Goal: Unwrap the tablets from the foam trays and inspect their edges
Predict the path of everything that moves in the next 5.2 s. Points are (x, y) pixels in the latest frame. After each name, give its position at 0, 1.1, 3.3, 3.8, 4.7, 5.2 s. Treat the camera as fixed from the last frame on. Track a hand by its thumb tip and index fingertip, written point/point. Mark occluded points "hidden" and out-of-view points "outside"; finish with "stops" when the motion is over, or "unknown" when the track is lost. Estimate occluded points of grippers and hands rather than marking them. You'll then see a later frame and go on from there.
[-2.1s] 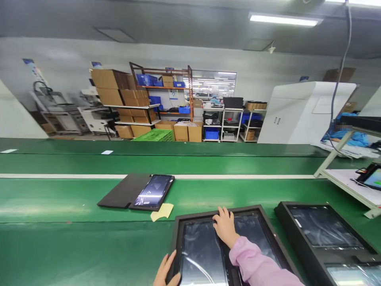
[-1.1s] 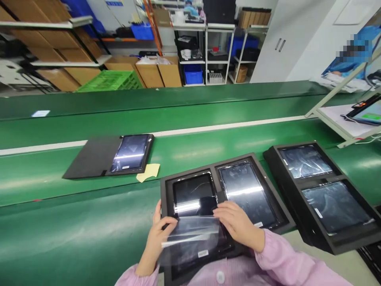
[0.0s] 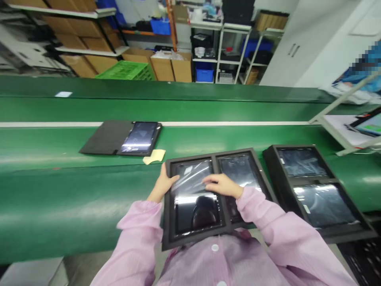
dark grey tablet: (196, 199) (196, 199) hidden hidden (194, 204) (196, 210)
dark grey tablet: (241, 181) (241, 181) hidden hidden (189, 205) (189, 206)
clear plastic wrap: (192, 181) (198, 195) hidden hidden hidden hidden
clear plastic wrap: (241, 181) (257, 200) hidden hidden hidden hidden
left hand: (179, 174)/(165, 161) (225, 201)/(225, 205) unknown
right hand: (207, 188)/(203, 184) (277, 197)/(267, 196) unknown

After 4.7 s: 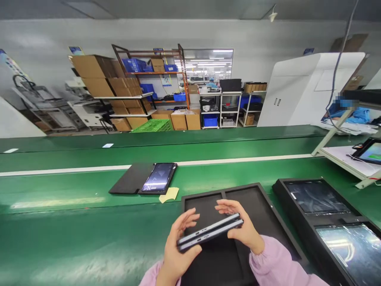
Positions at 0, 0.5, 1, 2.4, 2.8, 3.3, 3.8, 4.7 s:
dark grey tablet: (211, 235) (213, 242) (215, 242) (208, 231) (208, 230) (207, 230) (209, 236) (206, 238)
left hand: (197, 244)/(187, 214) (197, 257)/(200, 232) (198, 265)/(202, 231) (202, 192)/(201, 188) (202, 193)/(201, 188) (204, 198)/(201, 187) (204, 200)/(201, 186) (204, 238)/(203, 220)
right hand: (229, 239)/(222, 204) (234, 244)/(229, 227) (238, 247)/(231, 226) (204, 193)/(201, 187) (205, 193)/(202, 187) (205, 198)/(201, 187) (204, 202)/(202, 186) (212, 229)/(206, 212)

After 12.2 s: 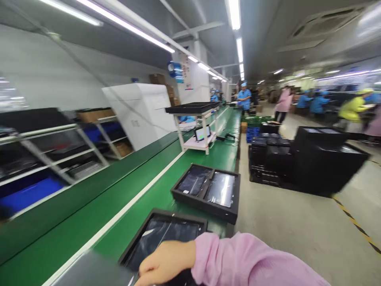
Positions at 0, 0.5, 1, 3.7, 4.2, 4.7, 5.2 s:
dark grey tablet: (95, 274) outside outside (221, 182) stops
black foam tray: (156, 258) (156, 258) (156, 258) (208, 177) (209, 182) (206, 179) (206, 179)
clear plastic wrap: hidden outside outside (221, 182) stops

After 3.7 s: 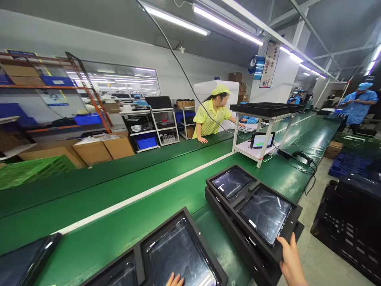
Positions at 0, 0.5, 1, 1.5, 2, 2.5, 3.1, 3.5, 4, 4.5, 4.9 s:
clear plastic wrap: (116, 278) (116, 278) (116, 278) (116, 278) outside outside outside outside outside outside outside
clear plastic wrap: (180, 262) (180, 262) (180, 262) (180, 262) (180, 262) (180, 262) (180, 262) (180, 262) (180, 262) (180, 262) outside
right hand: (276, 233)/(290, 231) (279, 246)/(287, 240) (251, 244)/(256, 233) (135, 264)/(134, 260) (133, 265)/(134, 257) outside outside outside outside (182, 220)/(180, 219) (193, 285)/outside

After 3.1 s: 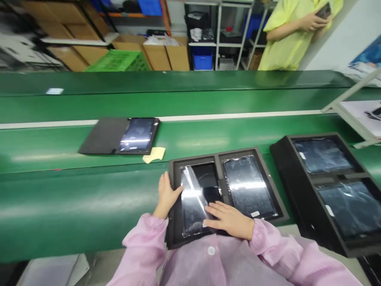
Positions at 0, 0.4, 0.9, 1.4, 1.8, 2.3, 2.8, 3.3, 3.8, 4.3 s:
dark grey tablet: (249, 188) (249, 188) (249, 188) (249, 188) (249, 188) (249, 188) (249, 188) (251, 189) (257, 193) (202, 200)
clear plastic wrap: (199, 203) (199, 185) (200, 184) (202, 191) (202, 191) (202, 191) (202, 191) (202, 191) (202, 191) hidden
clear plastic wrap: (249, 188) (249, 188) (249, 188) (249, 188) (254, 204) (242, 203) (241, 170) (246, 189) (257, 193) (202, 198)
left hand: (181, 186)/(166, 173) (183, 185)/(166, 172) (181, 184)/(165, 174) (232, 212)/(238, 203) (230, 203)/(227, 189) (223, 198)/(226, 187) (219, 189)/(225, 172) (232, 188)/(230, 180) (249, 187)/(244, 183) (187, 193)/(183, 184)
right hand: (217, 222)/(204, 221) (208, 183)/(209, 186) (214, 195)/(210, 192) (249, 157)/(247, 155) (272, 211)/(272, 214) (268, 208)/(260, 201) (258, 164)/(253, 160) (294, 190)/(283, 188) (283, 202)/(278, 196) (216, 185)/(217, 185)

